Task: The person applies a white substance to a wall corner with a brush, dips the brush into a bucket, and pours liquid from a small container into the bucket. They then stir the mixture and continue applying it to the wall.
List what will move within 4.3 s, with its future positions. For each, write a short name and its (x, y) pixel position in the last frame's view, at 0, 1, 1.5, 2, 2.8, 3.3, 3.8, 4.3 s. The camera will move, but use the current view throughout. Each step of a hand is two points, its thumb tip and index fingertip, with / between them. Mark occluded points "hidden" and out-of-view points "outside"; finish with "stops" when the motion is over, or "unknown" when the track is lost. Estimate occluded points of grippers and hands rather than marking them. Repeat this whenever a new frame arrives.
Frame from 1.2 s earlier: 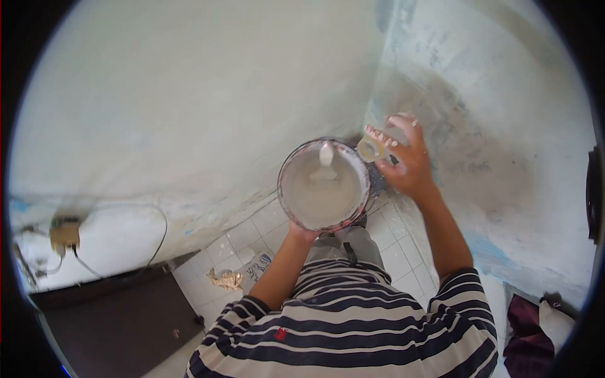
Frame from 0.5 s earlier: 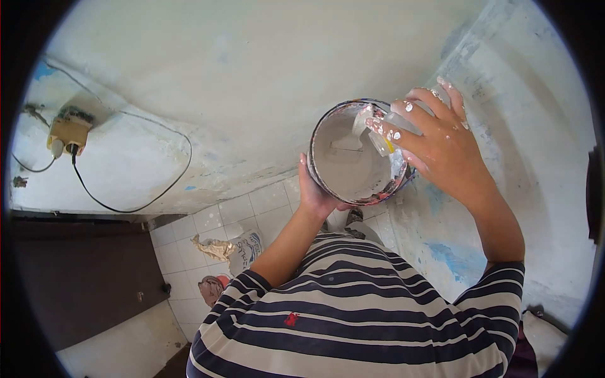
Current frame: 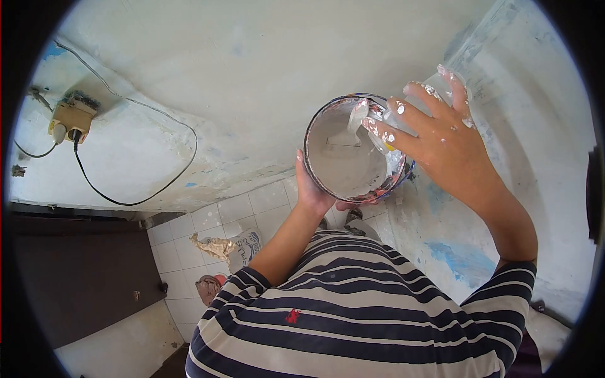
paint-splattered bucket: (356, 149) (351, 164) (344, 168) (354, 172) hidden hidden hidden hidden
small clear plastic bottle: (411, 118) (415, 127) (420, 153) (438, 175) (400, 184) (386, 180) (381, 179) (391, 165)
white-coated paintbrush: (349, 130) (347, 143) (341, 147) (351, 150) hidden hidden hidden hidden
left hand: (298, 150)/(332, 139) (303, 159)/(331, 148) (306, 168)/(328, 158) (320, 171)/(341, 161) unknown
right hand: (406, 134)/(378, 125) (403, 149)/(374, 139) (408, 169)/(411, 134) (427, 179)/(445, 154) (397, 186)/(408, 180) (383, 184)/(392, 175) (377, 183)/(385, 169) (394, 180)/(409, 169)

